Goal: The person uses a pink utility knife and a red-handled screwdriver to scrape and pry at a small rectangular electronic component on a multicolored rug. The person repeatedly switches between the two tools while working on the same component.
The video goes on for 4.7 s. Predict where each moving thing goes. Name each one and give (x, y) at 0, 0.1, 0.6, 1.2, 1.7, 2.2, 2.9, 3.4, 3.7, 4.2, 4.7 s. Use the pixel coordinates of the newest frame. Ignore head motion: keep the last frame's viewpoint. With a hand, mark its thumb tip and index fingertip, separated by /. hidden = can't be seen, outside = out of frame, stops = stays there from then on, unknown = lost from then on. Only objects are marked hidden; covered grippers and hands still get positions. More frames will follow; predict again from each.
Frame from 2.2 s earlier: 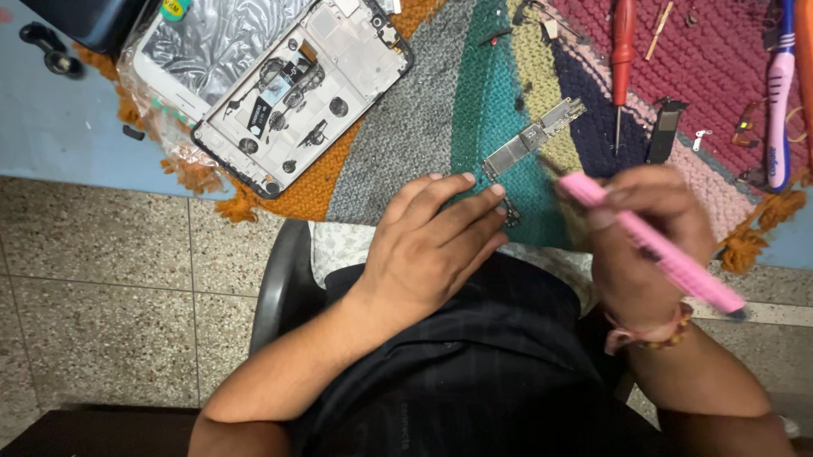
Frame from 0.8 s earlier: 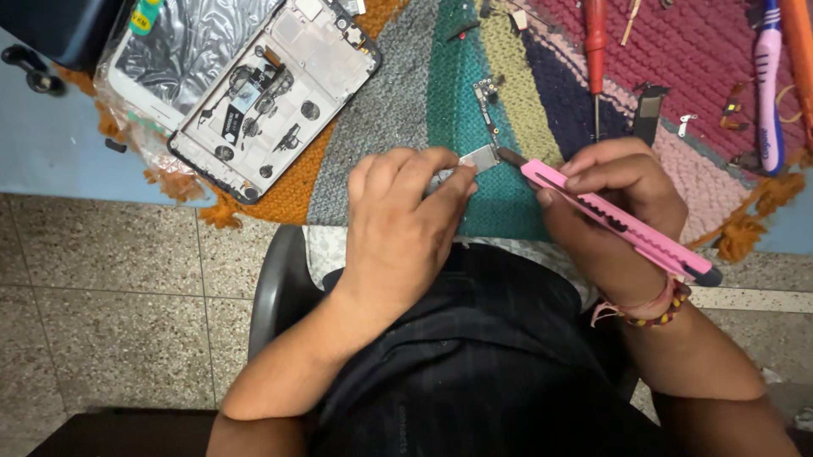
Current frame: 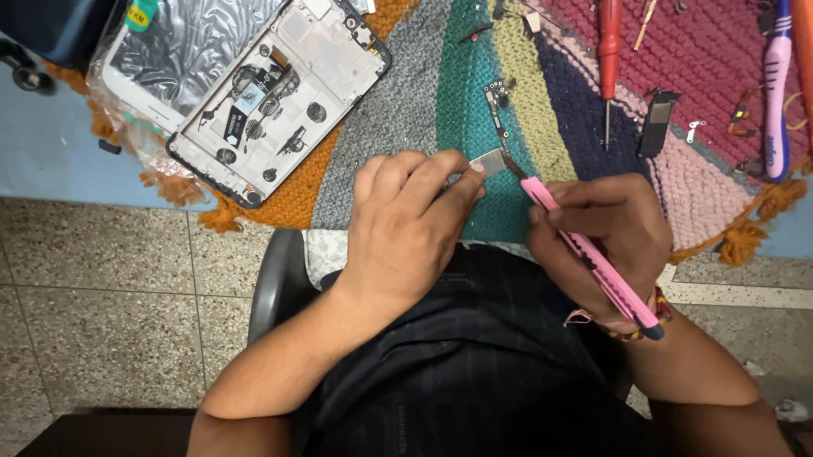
pink utility knife: (588, 254) (584, 252) (737, 211) (678, 146) (685, 125) (694, 128) stops
red-handled screwdriver: (610, 49) (610, 49) (610, 49) (610, 49) (610, 49) (610, 49) (609, 202) (597, 222) (594, 239) (574, 231) (569, 235)
left hand: (478, 194)/(479, 172) (474, 198)/(480, 174) (478, 201)/(480, 175) (503, 182)/(496, 163) (525, 330)/(498, 317) (496, 243)/(478, 186) (499, 245)/(489, 180) (498, 246)/(473, 211) (497, 241)/(483, 180) stops
right hand: (532, 215)/(558, 218) (529, 212)/(555, 215) (750, 149)/(725, 187) (662, 140)/(693, 143) (680, 133)/(709, 133) (586, 118)/(623, 82) (554, 179)/(570, 162) (550, 205)/(568, 192) (540, 209)/(564, 209) (522, 201)/(547, 204) (518, 202)/(541, 207)

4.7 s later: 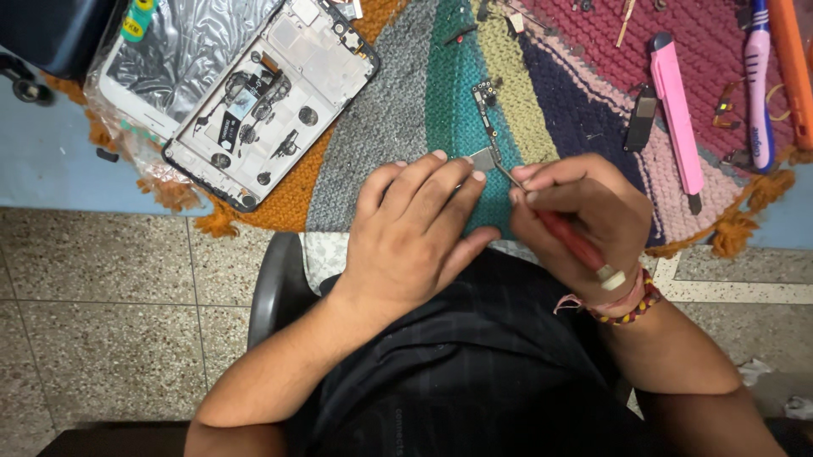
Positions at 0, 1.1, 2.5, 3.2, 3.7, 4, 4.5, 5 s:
red-handled screwdriver: (561, 228) (573, 224) (530, 181) (541, 179) (559, 177) (540, 172) (543, 173) (567, 177)
right hand: (511, 198)/(534, 202) (529, 178)/(547, 181) (498, 154)/(505, 143) (503, 157)/(519, 145) (514, 160)/(509, 135) (516, 181)/(490, 142) (518, 161)/(502, 140) (533, 159)/(524, 142)

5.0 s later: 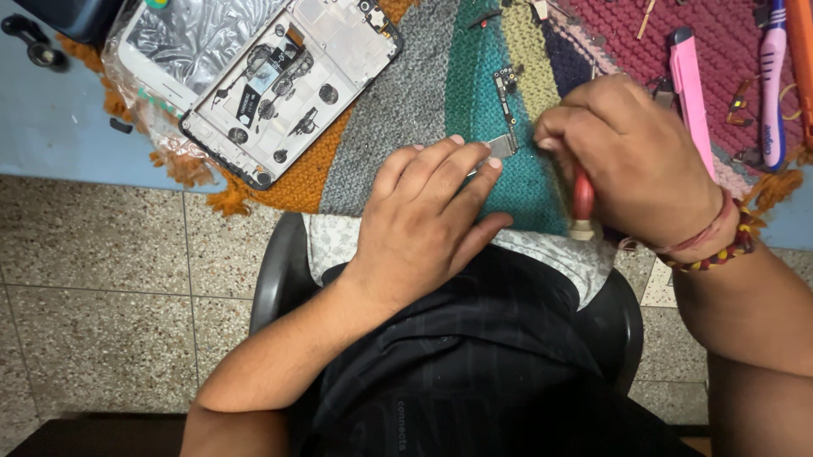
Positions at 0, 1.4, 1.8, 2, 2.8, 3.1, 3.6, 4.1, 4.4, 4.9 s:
red-handled screwdriver: (586, 165) (627, 177) (597, 209) (593, 210) (572, 222) (573, 223) (632, 211) (610, 207) stops
L-shaped phone circuit board with metal shield: (493, 150) (495, 149) (496, 149) (497, 149) (498, 150) (501, 152) (508, 153) (515, 140) stops
left hand: (504, 224)/(494, 164) (505, 223)/(495, 163) (505, 222)/(496, 164) (506, 222)/(497, 164) (505, 222)/(500, 166) (505, 220)/(504, 170) (507, 180)/(515, 148) (516, 168)/(520, 143) stops
right hand: (551, 148)/(544, 129) (570, 147)/(571, 125) (541, 186)/(560, 183) (536, 188)/(558, 184) (524, 198)/(543, 198) (528, 192)/(546, 192) (582, 178)/(607, 170) (553, 183)/(579, 181) stops

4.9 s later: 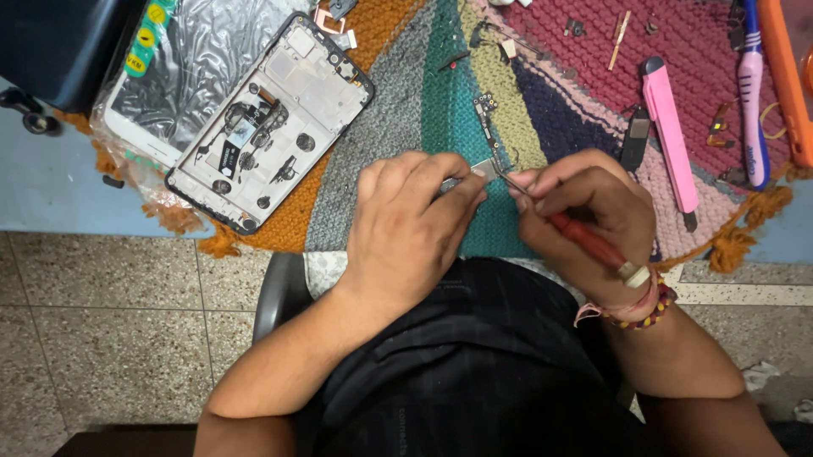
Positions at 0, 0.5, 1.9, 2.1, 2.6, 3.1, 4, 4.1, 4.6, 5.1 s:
red-handled screwdriver: (574, 230) (563, 227) (579, 227) (535, 216) (522, 209) (512, 195) (659, 202) (632, 198) (600, 211) (580, 219)
left hand: (481, 200)/(481, 179) (474, 205)/(481, 179) (473, 206)/(477, 183) (475, 209)/(473, 190) (475, 206)/(471, 191) (472, 207)/(470, 190) (474, 205)/(469, 190) (475, 204)/(469, 189) (473, 202)/(472, 186) (474, 197)/(472, 181)
right hand: (519, 206)/(543, 212) (511, 202)/(532, 204) (535, 182)/(539, 179) (507, 184)/(500, 167) (504, 213)/(493, 172) (500, 192)/(518, 178) (585, 161)/(592, 162) (565, 171)/(583, 167) (534, 188)/(558, 183) (522, 201)/(542, 198)

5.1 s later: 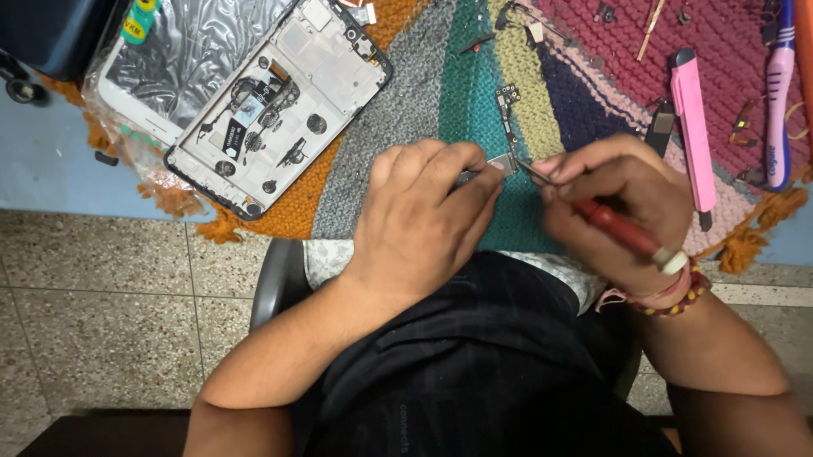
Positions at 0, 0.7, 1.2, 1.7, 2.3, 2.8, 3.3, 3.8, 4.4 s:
red-handled screwdriver: (603, 217) (600, 210) (604, 201) (625, 174) (641, 183) (588, 208) (572, 211) stops
left hand: (497, 190)/(497, 173) (498, 192)/(500, 174) (496, 197)/(501, 177) (493, 199)/(500, 178) (484, 212)/(505, 186) (504, 220)/(518, 168) (502, 204)/(513, 160) stops
right hand: (543, 196)/(565, 194) (541, 186)/(567, 185) (545, 181)/(572, 181) (558, 158)/(583, 161) (571, 155)/(598, 156) (527, 174)/(558, 178) (515, 171)/(544, 174) stops

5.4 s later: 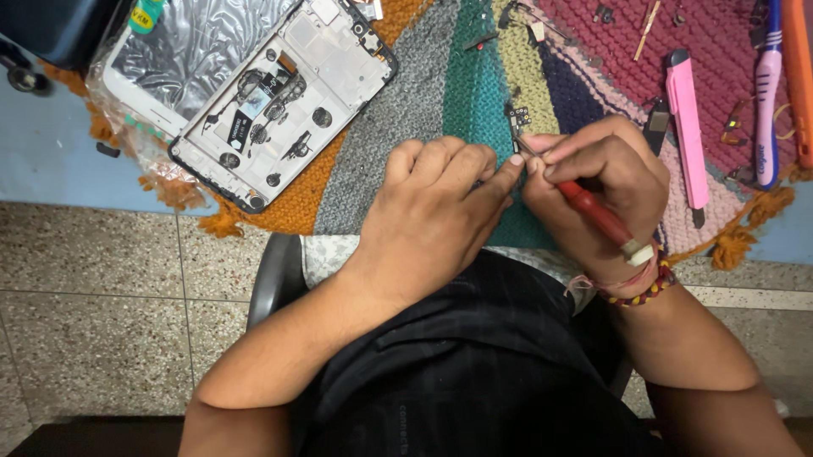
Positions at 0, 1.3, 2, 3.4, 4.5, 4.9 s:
red-handled screwdriver: (586, 202) (586, 197) (625, 232) (628, 254) (638, 231) (613, 228)
L-shaped phone circuit board with metal shield: (500, 168) (502, 168) (512, 176) (482, 187) stops
left hand: (507, 203)/(520, 158) (507, 206)/(520, 158) (513, 210)/(525, 173) (457, 141)/(464, 129) (410, 254)/(413, 235) (414, 294)/(416, 278)
right hand: (528, 157)/(561, 165) (529, 153)/(559, 165) (564, 193)/(594, 197) (576, 213)/(606, 220) (581, 199)/(611, 204) (565, 180)/(577, 184)

